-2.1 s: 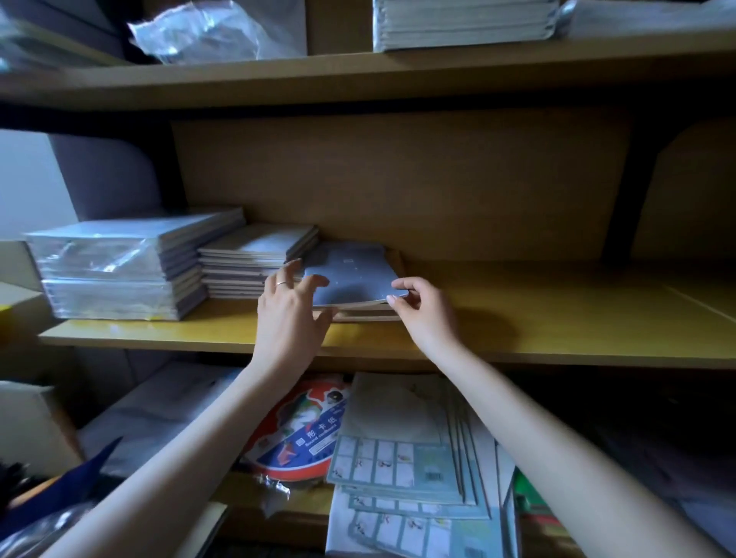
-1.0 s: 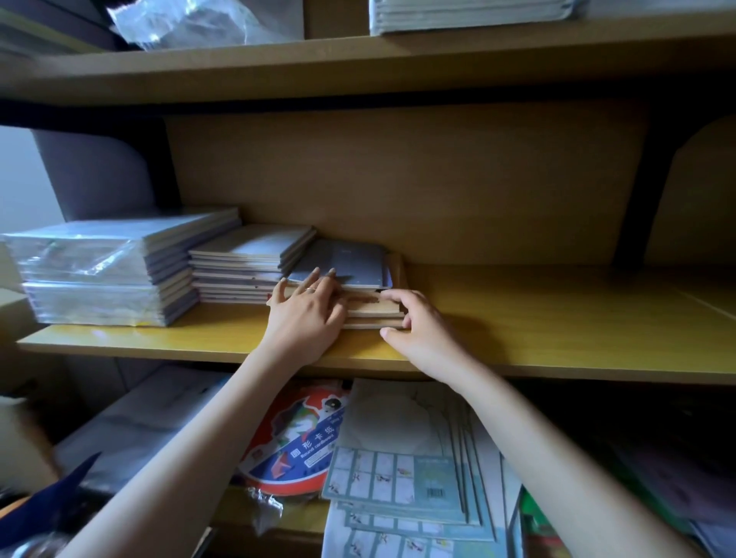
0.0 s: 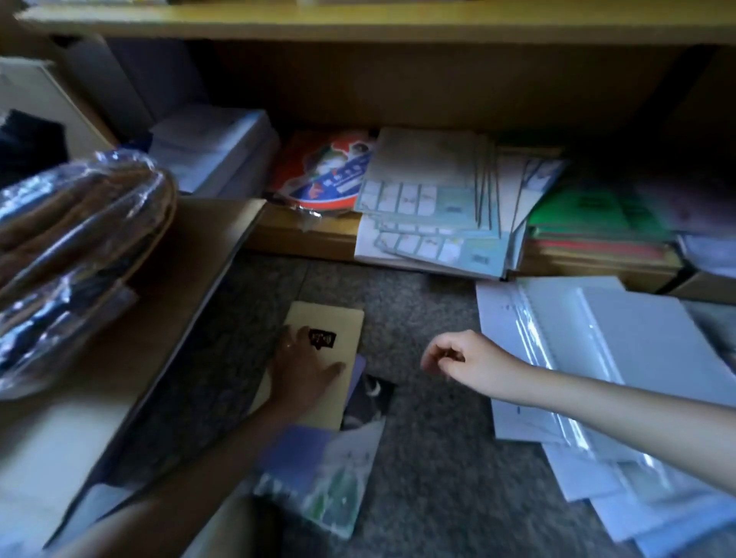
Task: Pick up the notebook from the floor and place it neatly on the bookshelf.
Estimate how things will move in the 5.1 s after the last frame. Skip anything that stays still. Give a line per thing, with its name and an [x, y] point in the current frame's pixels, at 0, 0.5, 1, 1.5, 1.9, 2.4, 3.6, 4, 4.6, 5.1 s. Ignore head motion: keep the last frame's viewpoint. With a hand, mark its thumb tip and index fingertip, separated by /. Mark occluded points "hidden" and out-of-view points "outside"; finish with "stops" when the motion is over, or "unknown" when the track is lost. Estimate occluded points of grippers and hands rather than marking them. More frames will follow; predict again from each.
tan notebook with Chinese lettering: [316, 362] [325, 358] [443, 294] outside outside outside outside outside stops
purple notebook with an illustrated booklet: [299, 451] [299, 451] [299, 451] [299, 451] hidden hidden hidden hidden [306, 402] [303, 403]
left hand: [342, 359]/[304, 323] [350, 373]/[305, 308] [428, 281]/[415, 271] [437, 63]/[412, 42] outside outside outside outside [354, 388]/[324, 353] [336, 394]/[301, 363]
right hand: [442, 357]/[421, 365] [437, 408]/[418, 411] [438, 340]/[459, 313] [496, 198]/[512, 155] outside outside outside outside [430, 391]/[411, 395] [421, 423]/[404, 424]

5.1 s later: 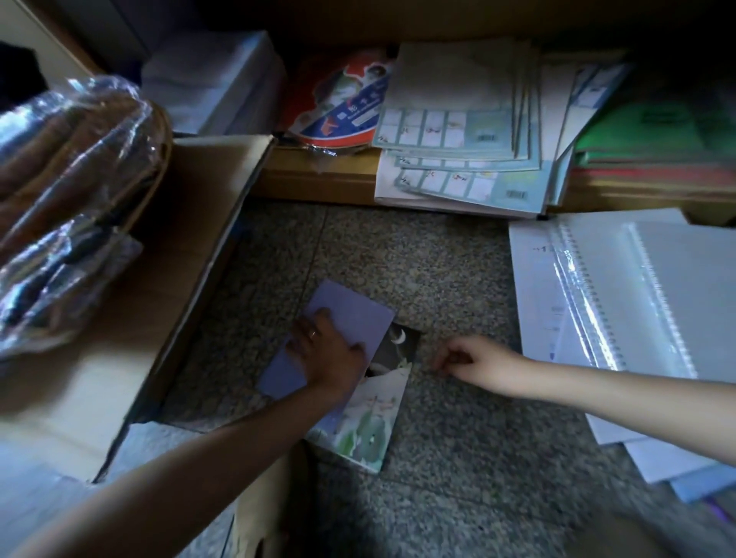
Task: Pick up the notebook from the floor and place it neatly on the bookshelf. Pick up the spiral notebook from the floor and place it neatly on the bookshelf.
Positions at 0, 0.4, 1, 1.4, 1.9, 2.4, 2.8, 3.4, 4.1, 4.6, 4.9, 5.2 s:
purple notebook with an illustrated booklet: [328, 351] [347, 360] [378, 396] [393, 384] [472, 318] outside outside outside outside outside outside outside
left hand: [361, 342]/[325, 312] [367, 335]/[301, 301] [390, 363]/[338, 312] [402, 345]/[380, 330] [468, 281]/[454, 280] outside outside outside outside outside outside outside
right hand: [448, 369]/[431, 370] [441, 384]/[425, 383] [431, 400]/[417, 389] [435, 402]/[426, 393] [451, 346]/[457, 322] outside outside outside outside outside outside outside

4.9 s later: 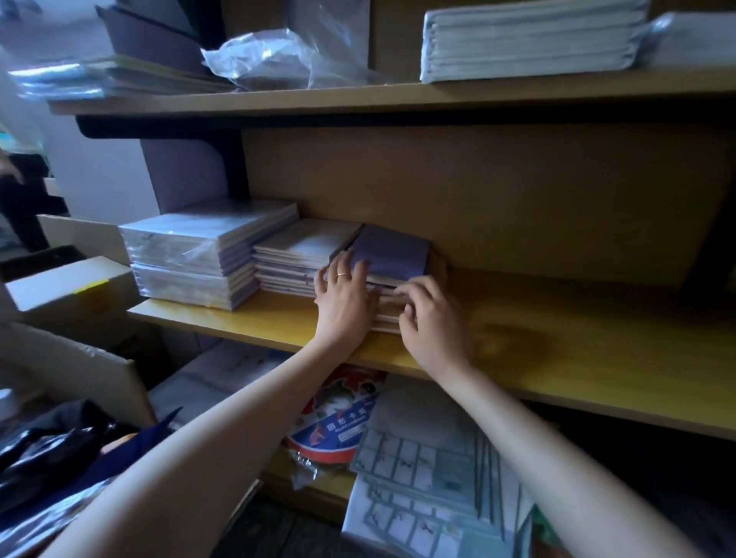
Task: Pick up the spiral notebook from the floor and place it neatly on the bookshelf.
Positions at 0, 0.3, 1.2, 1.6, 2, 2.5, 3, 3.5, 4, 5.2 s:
white spiral notebook in plastic wrap: outside outside outside outside outside outside outside [558, 406] [535, 384] [498, 318]
left hand: [376, 282]/[368, 261] [475, 434]/[483, 399] outside outside outside outside outside [567, 458]/[535, 387] [551, 466]/[498, 404] [489, 367]/[503, 341]
right hand: [408, 306]/[396, 293] [498, 456]/[487, 466] outside outside outside outside outside [680, 444]/[699, 411] [629, 460]/[633, 442] [570, 450]/[564, 399]

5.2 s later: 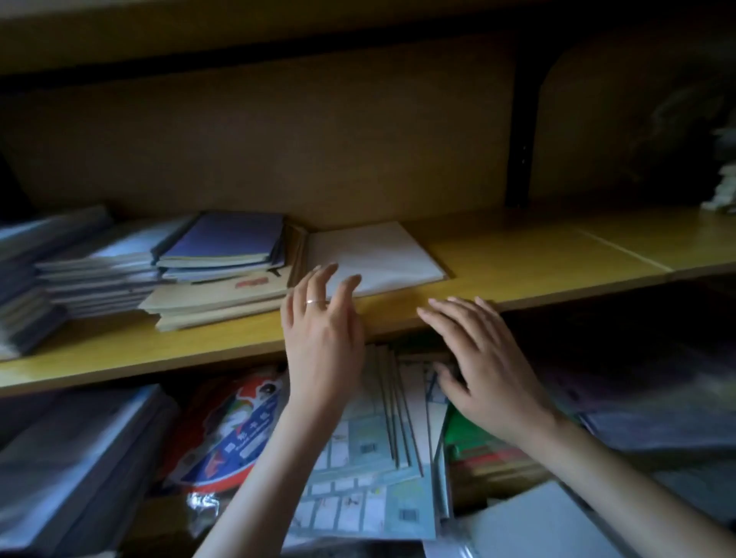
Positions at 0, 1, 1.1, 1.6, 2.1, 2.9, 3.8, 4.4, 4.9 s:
white spiral notebook in plastic wrap: [535, 529] outside outside outside [647, 508] [425, 272] [369, 246] [367, 269] [367, 269]
left hand: [349, 312]/[356, 281] outside outside outside outside/[547, 454] [375, 313]/[370, 307] [344, 278]/[345, 273] [392, 356]/[396, 329] outside
right hand: [439, 363]/[424, 318] outside outside outside outside [505, 253]/[489, 245] [411, 259]/[439, 243] [478, 313]/[467, 297] outside

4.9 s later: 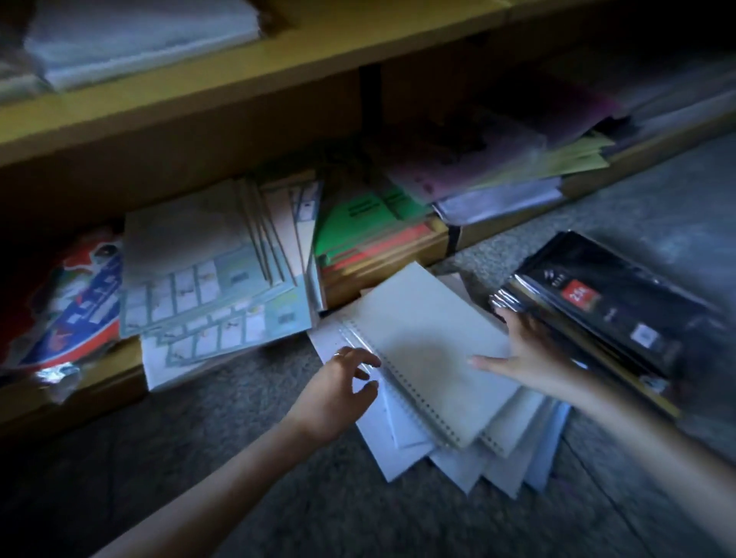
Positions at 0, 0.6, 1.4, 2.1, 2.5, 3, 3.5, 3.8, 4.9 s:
white spiral notebook in plastic wrap: [431, 351] [434, 349] [453, 321] outside outside outside outside outside hidden
white spiral notebook in plastic wrap: hidden hidden [362, 266] [362, 266] [362, 266] [362, 266] [362, 266] [362, 266] [430, 351]
left hand: [372, 377]/[381, 363] [396, 380]/[372, 351] [420, 360]/[401, 288] outside [112, 79]/[83, 15] [95, 63]/[69, 29] [75, 34]/outside [74, 37]/outside [384, 390]/[367, 346]
right hand: [467, 362]/[493, 312] [449, 372]/[482, 315] [484, 344]/[499, 316] [373, 7]/outside outside outside outside outside [454, 367]/[487, 328]

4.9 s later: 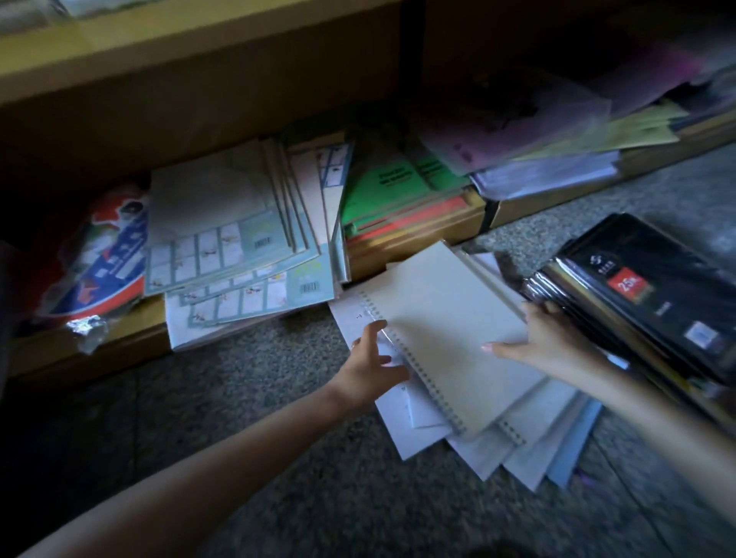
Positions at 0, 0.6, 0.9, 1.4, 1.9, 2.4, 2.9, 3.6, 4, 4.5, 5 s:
white spiral notebook in plastic wrap: [458, 334] [459, 343] [473, 345] [457, 233] outside outside outside outside outside outside hidden
left hand: [406, 370]/[390, 322] [424, 336]/[384, 299] [460, 385]/[414, 291] [402, 302]/[373, 171] [275, 93]/outside outside outside outside outside [353, 194]/[371, 175] [431, 379]/[428, 355]
right hand: [481, 351]/[520, 314] [476, 370]/[511, 356] [479, 371]/[506, 341] [526, 284]/[514, 260] outside outside outside outside outside [470, 192]/[421, 144] [522, 367]/[556, 314]

